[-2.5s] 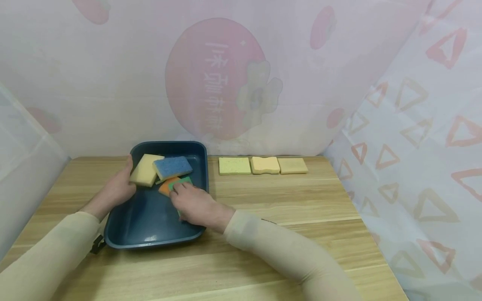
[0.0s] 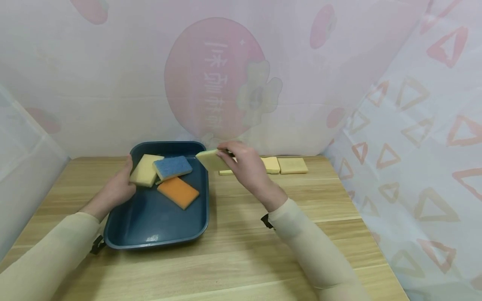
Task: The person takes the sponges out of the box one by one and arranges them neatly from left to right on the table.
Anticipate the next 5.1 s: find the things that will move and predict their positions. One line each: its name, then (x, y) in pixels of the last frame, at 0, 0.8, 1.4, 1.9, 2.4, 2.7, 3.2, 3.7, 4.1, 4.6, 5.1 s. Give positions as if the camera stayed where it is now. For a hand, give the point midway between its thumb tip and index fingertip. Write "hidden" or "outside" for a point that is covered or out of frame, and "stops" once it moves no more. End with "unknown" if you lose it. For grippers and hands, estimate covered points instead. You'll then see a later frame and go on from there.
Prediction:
yellow sponge with green scouring side: hidden (229, 170) (231, 183) (234, 182) stops

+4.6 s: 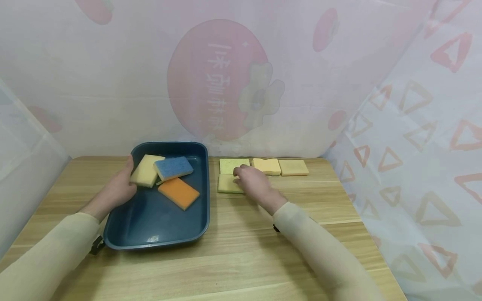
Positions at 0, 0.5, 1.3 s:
right hand: (229, 179) (232, 188) (206, 178)

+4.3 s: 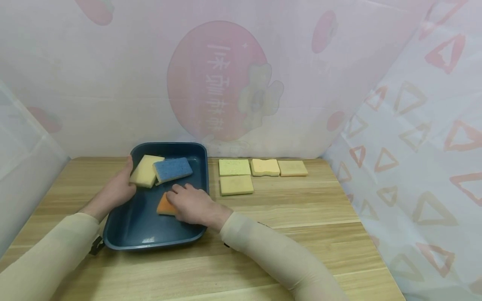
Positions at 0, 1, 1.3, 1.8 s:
yellow sponge with orange scouring side: (171, 205) (165, 196) (167, 192) (179, 181)
right hand: (167, 205) (164, 195) (166, 192) (178, 181)

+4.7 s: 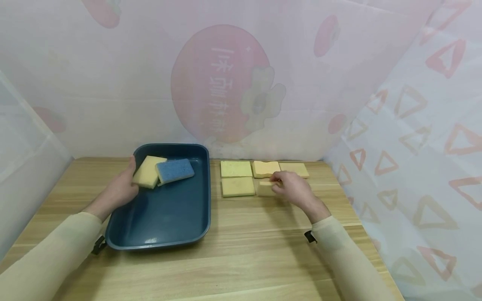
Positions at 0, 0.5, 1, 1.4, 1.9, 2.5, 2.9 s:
right hand: (266, 184) (266, 183) (265, 181) (262, 182) (261, 181) (233, 175) (215, 171)

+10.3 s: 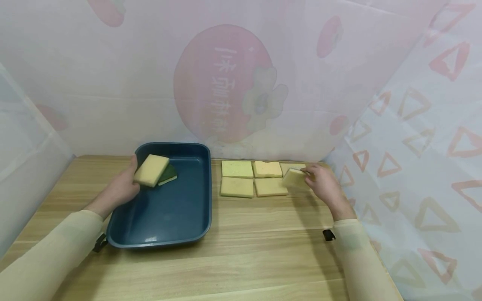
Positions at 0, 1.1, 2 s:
yellow sponge with blue scouring side: (297, 179) (303, 188) (299, 189)

